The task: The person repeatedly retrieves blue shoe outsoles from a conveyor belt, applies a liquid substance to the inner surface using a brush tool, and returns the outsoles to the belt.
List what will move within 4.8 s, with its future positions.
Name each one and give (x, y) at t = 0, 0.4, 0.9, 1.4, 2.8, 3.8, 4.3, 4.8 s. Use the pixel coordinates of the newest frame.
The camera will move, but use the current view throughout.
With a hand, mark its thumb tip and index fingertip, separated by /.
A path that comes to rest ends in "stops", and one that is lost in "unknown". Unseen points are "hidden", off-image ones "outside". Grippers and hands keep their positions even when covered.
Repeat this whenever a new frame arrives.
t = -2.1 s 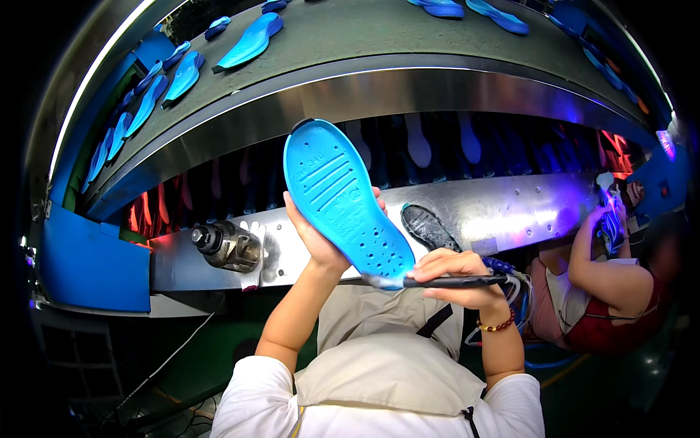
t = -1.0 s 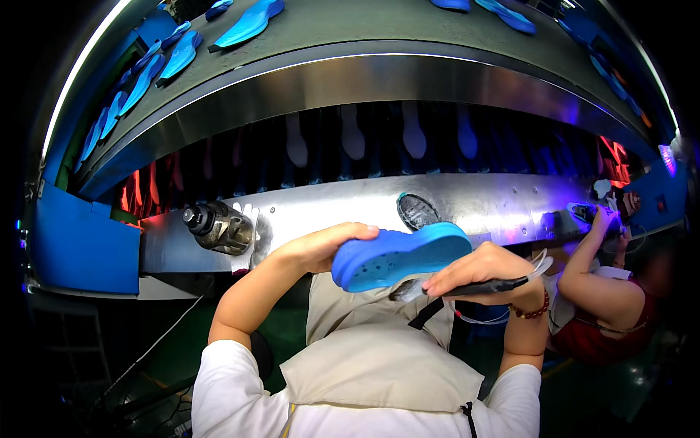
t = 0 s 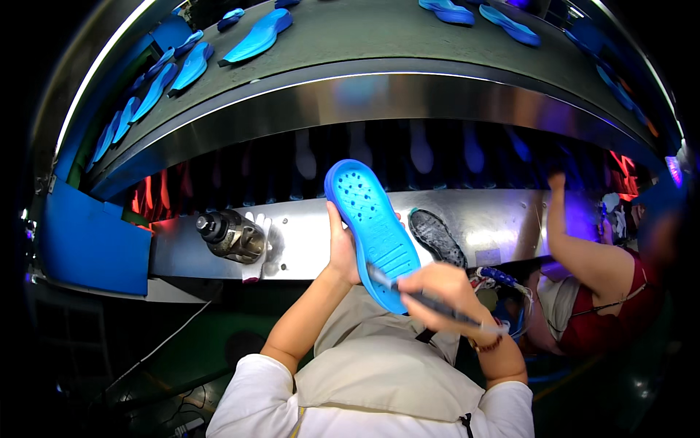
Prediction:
blue shoe outsole: (374, 233) (363, 225) (372, 193) (405, 179) (412, 234) (313, 26) stops
black-handled glue brush with hose: (429, 302) (432, 321) (447, 268) (449, 288) (484, 228) (480, 260) (474, 266) (482, 253)
left hand: (327, 203)/(388, 199) (306, 197)/(376, 183) (306, 184)/(373, 173) (352, 198)/(399, 190) (386, 219)/(412, 227) (360, 1)/(361, 11) (430, 26)/(419, 2) (452, 43)/(445, 32)
right hand: (409, 298)/(405, 286) (415, 326)/(407, 315) (447, 276)/(441, 260) (434, 300)/(432, 285) (476, 228)/(468, 221) (479, 257)/(473, 248) (473, 259)/(466, 253) (479, 243)/(469, 236)

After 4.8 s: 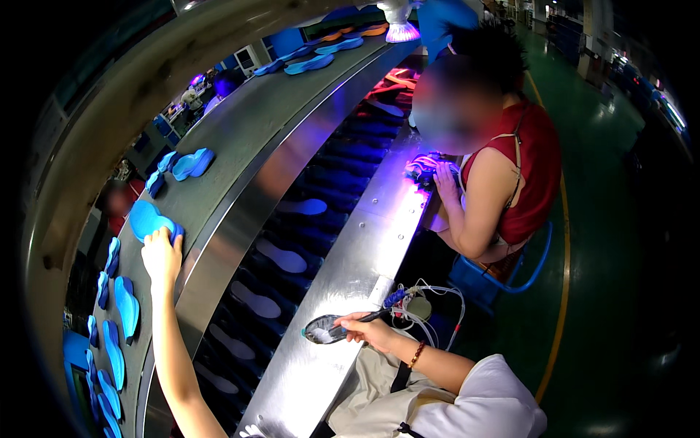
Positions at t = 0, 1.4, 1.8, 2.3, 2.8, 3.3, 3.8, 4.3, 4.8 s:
blue shoe outsole: (153, 222) (313, 371) (294, 390) (276, 393) (251, 390) (240, 386) (286, 359) (311, 380) (287, 380)
black-handled glue brush with hose: (355, 322) (297, 354) (310, 372) (325, 386) (330, 381) (328, 365) (326, 375) (354, 369) (337, 354)
left hand: (178, 237)/(167, 236) (279, 380)/(308, 348) (263, 394)/(293, 366) (248, 403)/(276, 367) (234, 413)/(248, 367) (218, 404)/(238, 359) (268, 385)/(285, 359) (282, 387)/(308, 374) (253, 394)/(280, 375)
right hand: (343, 323)/(335, 325) (290, 361)/(283, 356) (309, 382)/(298, 379) (326, 400)/(312, 401) (334, 390)/(317, 388) (332, 371)/(320, 368) (336, 391)/(318, 392) (357, 382)/(342, 389) (342, 364)/(325, 365)

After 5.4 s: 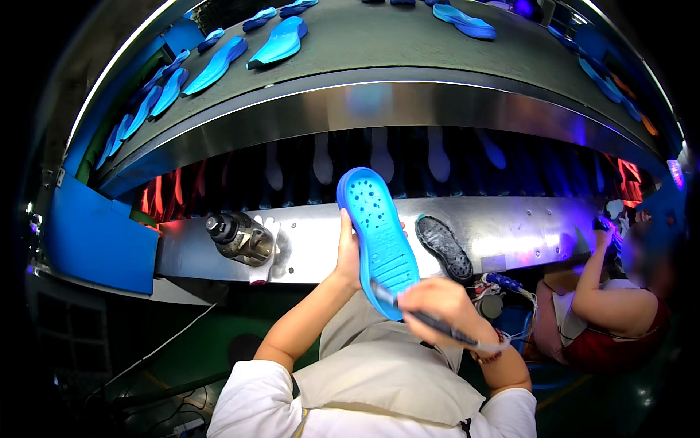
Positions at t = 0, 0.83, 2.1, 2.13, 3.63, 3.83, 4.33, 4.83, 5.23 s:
blue shoe outsole: (378, 242) (378, 215) (430, 271) (427, 271) (414, 227) (411, 224) (405, 203) (346, 32) (346, 32)
black-handled glue brush with hose: (424, 316) (445, 284) (472, 305) (475, 306) (448, 221) (436, 241) (509, 243) (517, 241) (508, 243)
left hand: (338, 210)/(394, 214) (329, 189)/(392, 186) (420, 248)/(428, 260) (418, 247)/(428, 259) (408, 218)/(421, 221) (406, 216)/(420, 220) (372, 201)/(404, 200) (331, 44)/(366, 46) (458, 53)/(427, 36)
right hand: (412, 313)/(406, 305) (444, 294)/(437, 277) (459, 314)/(445, 304) (462, 311)/(448, 302) (439, 214)/(443, 206) (424, 240)/(431, 224) (539, 239)/(518, 235) (543, 244)/(524, 236) (531, 246)/(513, 239)

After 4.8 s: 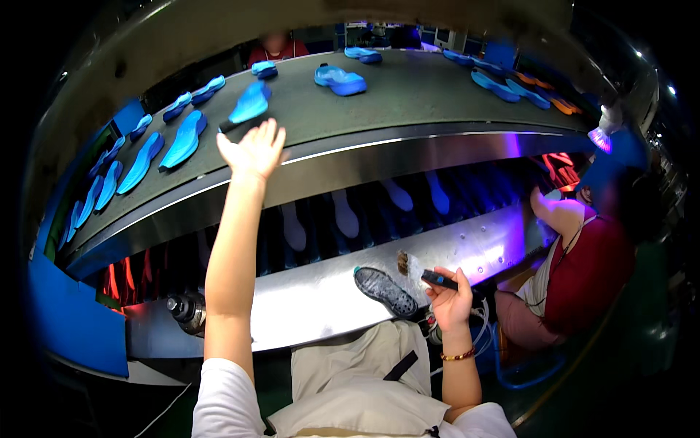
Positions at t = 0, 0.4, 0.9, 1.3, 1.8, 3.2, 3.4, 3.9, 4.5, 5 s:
blue shoe outsole: (340, 80) (340, 80) (342, 81) (344, 94) (324, 174) (355, 304) (351, 301) (328, 283) (317, 271) (377, 260)
black-handled glue brush with hose: (432, 276) (429, 280) (429, 291) (422, 288) (430, 282) (387, 277) (394, 309) (396, 323) (406, 326) (407, 326)
left hand: (222, 133)/(257, 126) (336, 111)/(311, 102) (350, 100)/(344, 86) (350, 105)/(340, 106) (294, 231)/(311, 213) (311, 284)/(366, 283) (304, 282)/(357, 273) (282, 283)/(343, 262) (266, 275)/(328, 247) (333, 281)/(362, 267)
right hand: (462, 270)/(439, 269) (454, 275)/(433, 274) (426, 289)/(420, 280) (418, 291)/(416, 279) (428, 285)/(424, 275) (377, 292)/(370, 283) (379, 315)/(371, 306) (387, 332)/(379, 321) (396, 332)/(389, 322) (399, 336)/(389, 324)

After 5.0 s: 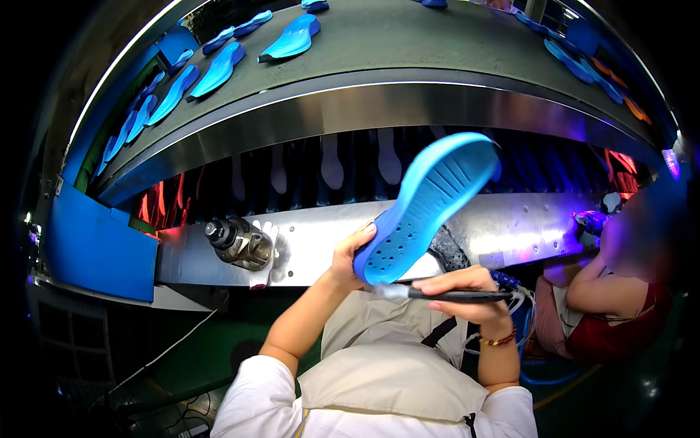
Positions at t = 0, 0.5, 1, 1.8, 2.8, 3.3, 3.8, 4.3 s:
blue shoe outsole: (424, 208) (424, 267) (413, 262) (407, 254) (398, 230) (410, 228) (403, 224) (403, 222)
black-handled glue brush with hose: (443, 295) (459, 298) (473, 278) (483, 290) (466, 307) (468, 276) (479, 298) (466, 278)
left hand: (368, 223)/(406, 213) (390, 247)/(415, 258) (376, 235)/(403, 247) (357, 220)/(388, 232) (354, 200)/(417, 199) (361, 201)/(424, 196) (358, 199)/(415, 192) (359, 197)/(416, 193)
right hand: (431, 304)/(423, 287) (450, 311)/(440, 299) (462, 296)/(454, 282) (467, 298)/(461, 284) (447, 307)/(444, 297) (456, 281)/(453, 266) (462, 306)/(457, 292) (456, 287)/(450, 271)

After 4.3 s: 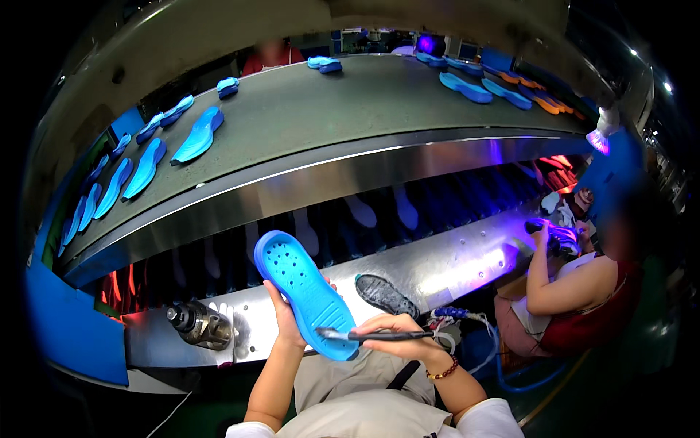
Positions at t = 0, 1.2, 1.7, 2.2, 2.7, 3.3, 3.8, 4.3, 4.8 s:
blue shoe outsole: (306, 296) (355, 256) (380, 312) (367, 323) (365, 312) (277, 121) (272, 109) stops
black-handled glue brush with hose: (377, 335) (397, 334) (410, 353) (427, 326) (427, 283) (432, 302) (413, 295) stops
left hand: (263, 280)/(315, 267) (315, 283)/(346, 267) (352, 297)/(370, 302) (349, 308)/(360, 316) (336, 304)/(360, 305) (237, 139)/(273, 127) (290, 118)/(290, 117) (339, 138)/(334, 136) (334, 139)/(332, 145)
right hand: (369, 345)/(360, 332) (386, 345)/(379, 333) (400, 359)/(388, 355) (420, 336)/(409, 329) (413, 288)/(409, 281) (428, 302)/(421, 299) (409, 286)/(409, 291) (410, 293)/(400, 297) (433, 263)/(435, 260)

